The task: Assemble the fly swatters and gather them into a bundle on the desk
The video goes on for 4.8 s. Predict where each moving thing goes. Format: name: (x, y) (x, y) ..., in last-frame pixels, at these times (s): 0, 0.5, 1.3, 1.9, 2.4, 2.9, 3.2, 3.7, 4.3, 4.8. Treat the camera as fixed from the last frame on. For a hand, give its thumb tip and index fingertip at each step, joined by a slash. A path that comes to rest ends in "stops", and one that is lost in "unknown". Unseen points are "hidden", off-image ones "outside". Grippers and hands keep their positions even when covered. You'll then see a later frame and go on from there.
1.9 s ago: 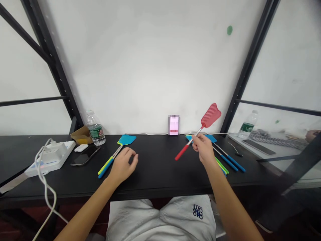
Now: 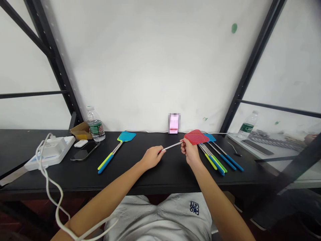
left hand: (165, 150)/(162, 155) (166, 151)/(162, 156) (165, 151)/(161, 156) (166, 151)/(160, 156) (165, 152)/(160, 156) (177, 146)/(177, 147) stops

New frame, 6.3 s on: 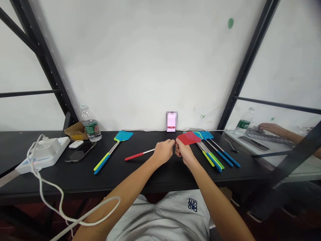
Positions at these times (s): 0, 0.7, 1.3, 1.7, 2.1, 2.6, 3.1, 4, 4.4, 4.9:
red fly swatter: (166, 146) (167, 144) (166, 143) (165, 146) (164, 145) (163, 145) (163, 144) (181, 139) stops
left hand: (172, 145)/(173, 146) (172, 141)/(174, 143) (170, 143)/(171, 144) (171, 143)/(171, 146) (171, 143)/(171, 145) (171, 143)/(170, 146) (169, 143)/(170, 146) (162, 148)/(159, 150) (161, 148)/(158, 151) (162, 149)/(158, 153)
right hand: (175, 137)/(179, 146) (180, 134)/(179, 142) (187, 133)/(187, 139) (179, 137)/(179, 143) (178, 137)/(177, 143) (177, 137)/(178, 144) (174, 138)/(177, 146) (191, 132)/(191, 137) (196, 130)/(196, 137) (195, 131)/(195, 137)

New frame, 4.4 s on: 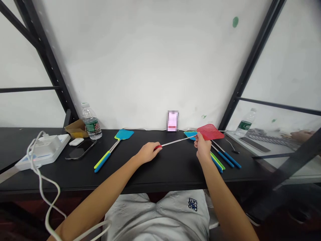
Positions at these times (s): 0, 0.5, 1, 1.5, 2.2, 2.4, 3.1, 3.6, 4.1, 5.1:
right hand: (198, 131)/(197, 137) (197, 131)/(197, 137) (202, 132)/(203, 137) (202, 131)/(203, 138) (204, 132)/(205, 137) (203, 132)/(204, 138) (191, 133)/(192, 137) (193, 134)/(194, 138) (196, 133)/(196, 138) (184, 134)/(184, 140)

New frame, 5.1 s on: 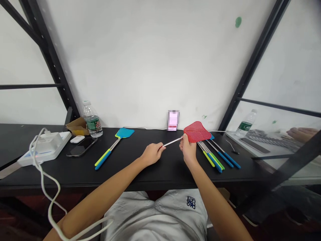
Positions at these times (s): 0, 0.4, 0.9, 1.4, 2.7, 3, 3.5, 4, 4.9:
red fly swatter: (179, 139) (176, 138) (134, 131) hidden (118, 142) (117, 142) (117, 142) (115, 144) (115, 144)
blue fly swatter: (205, 151) (205, 151) (205, 151) (205, 151) (207, 145) (208, 145) (216, 137) (188, 141) (170, 144)
left hand: (165, 147)/(161, 152) (162, 147)/(160, 150) (127, 142)/(125, 147) unknown
right hand: (184, 133)/(184, 140) (183, 133)/(182, 139) (206, 138)/(207, 142) (204, 147)/(209, 149) (202, 150)/(205, 151) (203, 150)/(205, 152) (204, 140)/(208, 146) unknown

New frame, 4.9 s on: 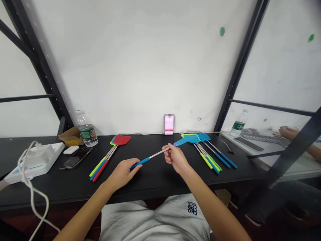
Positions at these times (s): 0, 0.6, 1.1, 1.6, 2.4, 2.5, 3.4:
blue fly swatter: (165, 151) (166, 149) (164, 152) (164, 151) (163, 150) (163, 151) (170, 147)
left hand: (142, 165)/(141, 167) (141, 165)/(140, 169) (141, 167)/(142, 169) (141, 166)/(141, 169) (141, 166)/(144, 165) (141, 166)/(143, 166) (167, 152)/(167, 154)
right hand: (168, 143)/(164, 148) (176, 138)/(173, 144) (171, 141)/(169, 147) (170, 142)/(167, 148) (167, 143)/(162, 149) (168, 143)/(163, 148) (171, 141)/(169, 148)

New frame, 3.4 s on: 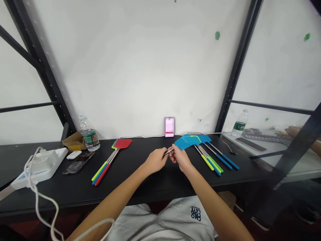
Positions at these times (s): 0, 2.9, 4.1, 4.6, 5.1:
right hand: (171, 144)/(169, 150) (177, 143)/(178, 150) (174, 143)/(175, 151) (172, 143)/(174, 152) (172, 144)/(177, 153)

